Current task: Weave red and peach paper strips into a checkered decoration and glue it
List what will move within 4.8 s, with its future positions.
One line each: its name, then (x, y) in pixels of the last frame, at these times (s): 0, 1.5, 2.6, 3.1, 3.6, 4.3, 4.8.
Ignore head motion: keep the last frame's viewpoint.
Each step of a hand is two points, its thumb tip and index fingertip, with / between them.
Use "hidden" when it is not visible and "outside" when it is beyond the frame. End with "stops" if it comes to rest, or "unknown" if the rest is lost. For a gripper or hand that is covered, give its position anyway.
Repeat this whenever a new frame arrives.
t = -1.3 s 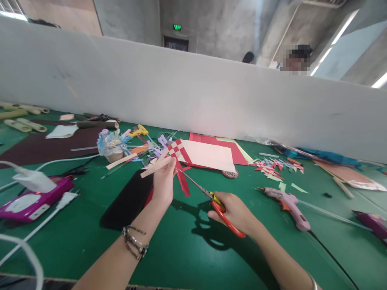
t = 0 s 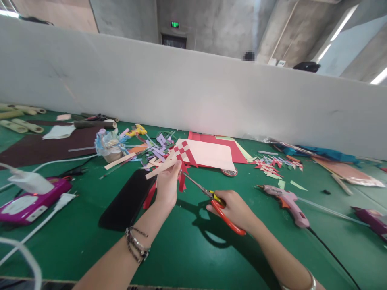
red and peach woven paper decoration: (181, 151) (212, 179) (219, 179) (221, 179) (203, 161) (179, 147) (183, 149)
scissors with red and yellow handles: (213, 197) (232, 177) (243, 178) (245, 178) (231, 178) (219, 193) (219, 192)
left hand: (183, 161)/(179, 160) (203, 184)/(207, 186) (209, 182)/(209, 192) (212, 185)/(212, 196) (197, 172)/(195, 173) (176, 158)/(176, 160) (180, 160)/(180, 160)
right hand: (207, 205)/(223, 208) (223, 184)/(217, 192) (223, 184)/(232, 190) (224, 183)/(233, 189) (223, 185)/(224, 194) (212, 202)/(226, 205) (212, 199)/(226, 203)

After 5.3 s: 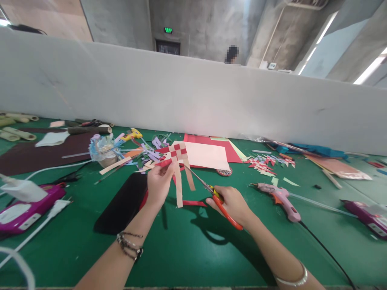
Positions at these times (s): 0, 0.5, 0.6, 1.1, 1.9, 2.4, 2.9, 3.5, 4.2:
right hand: (207, 199)/(221, 202) (206, 199)/(222, 203) (206, 200)/(222, 203) (206, 199)/(222, 203) (208, 198)/(220, 198) (205, 209)/(219, 205) stops

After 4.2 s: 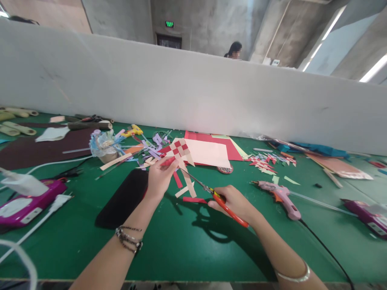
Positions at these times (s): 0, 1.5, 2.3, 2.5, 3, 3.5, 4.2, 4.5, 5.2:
red and peach woven paper decoration: (180, 149) (182, 151) (216, 172) (210, 176) (209, 180) (208, 181) (188, 164) (180, 160) (172, 156)
scissors with red and yellow handles: (212, 192) (214, 186) (227, 193) (227, 193) (227, 193) (227, 193) (218, 187) (218, 181) (220, 190)
left hand: (178, 161)/(178, 160) (179, 159)/(184, 170) (182, 159)/(195, 172) (195, 169)/(199, 169) (210, 193)/(209, 197) (208, 197)/(207, 197) (191, 170)/(187, 174) (182, 165)/(178, 171) (174, 161)/(171, 166)
right hand: (207, 204)/(223, 204) (217, 186)/(221, 186) (220, 176)/(219, 183) (218, 179)/(215, 185) (218, 179)/(216, 185) (216, 180)/(218, 187) (222, 196)/(221, 189) (223, 190)/(225, 189) (216, 204)/(228, 200)

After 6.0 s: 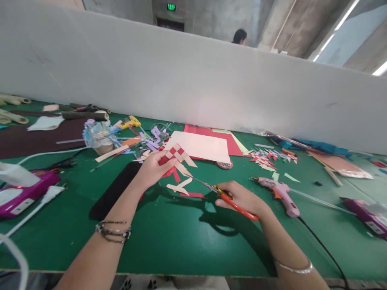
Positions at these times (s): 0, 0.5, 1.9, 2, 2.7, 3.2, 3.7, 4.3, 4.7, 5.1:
red and peach woven paper decoration: (175, 154) (175, 155) (176, 156) (177, 156) (170, 149) (177, 152) (196, 170) (190, 170) (175, 156) (169, 153)
scissors with red and yellow handles: (216, 190) (216, 190) (218, 191) (219, 191) (221, 181) (214, 183) (223, 185) (223, 185) (217, 184) (217, 176)
left hand: (177, 160)/(174, 166) (177, 160)/(174, 165) (178, 160)/(176, 165) (178, 161)/(176, 165) (171, 152)/(168, 162) (175, 154)/(174, 167) (195, 171)/(190, 182) (198, 179)/(193, 182) (185, 162)/(184, 168) (182, 158)/(181, 162)
right hand: (213, 203)/(227, 201) (214, 203)/(229, 202) (214, 203)/(232, 201) (214, 202)/(232, 201) (219, 186)/(230, 191) (216, 183)/(218, 182) (204, 186)/(205, 193) (211, 180)/(212, 186) (224, 190)/(224, 185) (219, 185)/(222, 187)

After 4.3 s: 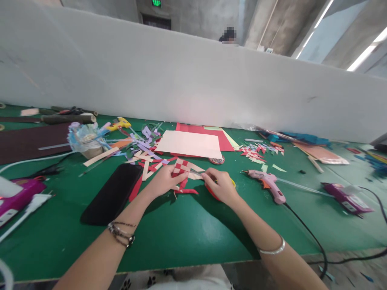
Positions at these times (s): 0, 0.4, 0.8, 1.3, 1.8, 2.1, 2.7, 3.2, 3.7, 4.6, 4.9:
red and peach woven paper decoration: (181, 168) (166, 156) (159, 153) (162, 153) (164, 154) (164, 154) (180, 163) (215, 173) (194, 205) (192, 205) (190, 204)
scissors with red and yellow handles: (208, 180) (208, 179) (207, 172) (200, 177) (201, 178) (207, 172) (211, 174) (214, 177) stops
left hand: (190, 176)/(185, 179) (176, 161)/(175, 167) (173, 156)/(172, 161) (174, 157)/(174, 164) (177, 158)/(175, 166) (176, 158)/(176, 165) (181, 168)/(182, 172) (193, 204)/(198, 181) (175, 204)/(177, 182) (187, 249)/(197, 211) (188, 244)/(198, 211)
right hand: (203, 176)/(205, 182) (216, 185)/(217, 181) (212, 181)/(215, 182) (197, 186)/(203, 190) (197, 185)/(205, 192) (201, 178)/(211, 187) (209, 173)/(208, 171) (223, 175)/(221, 177) (205, 205)/(205, 212) (210, 242)/(193, 224) (224, 170)/(218, 168)

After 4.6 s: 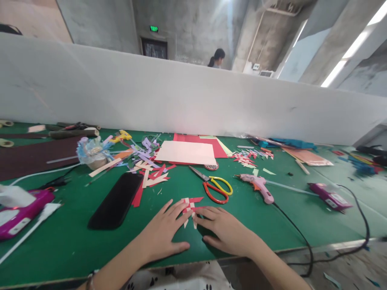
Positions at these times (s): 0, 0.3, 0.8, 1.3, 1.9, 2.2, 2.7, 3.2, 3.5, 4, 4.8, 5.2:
pink hot glue gun: (258, 184) (258, 184) (258, 184) (258, 184) (258, 184) (258, 184) (258, 184) (258, 184) (258, 184) (260, 184) (232, 173) (201, 180)
left hand: (186, 248)/(194, 213) (186, 244)/(195, 213) (181, 237)/(194, 214) (182, 236)/(194, 214) (182, 237)/(194, 215) (183, 235)/(194, 214) (193, 198)/(196, 190) (185, 201)/(187, 199) (177, 206)/(178, 207) (170, 209)/(173, 214) (170, 211)/(171, 213) (170, 211)/(169, 217)
right hand: (206, 240)/(191, 224) (217, 175)/(212, 174) (207, 158)/(208, 153) (206, 165)/(207, 162) (204, 162)/(205, 160) (203, 159)/(204, 159) (197, 195)/(200, 188) (187, 199)/(193, 196) (204, 200)/(205, 201) (267, 197)/(272, 193) (234, 189)/(238, 182) (206, 191)/(209, 180)

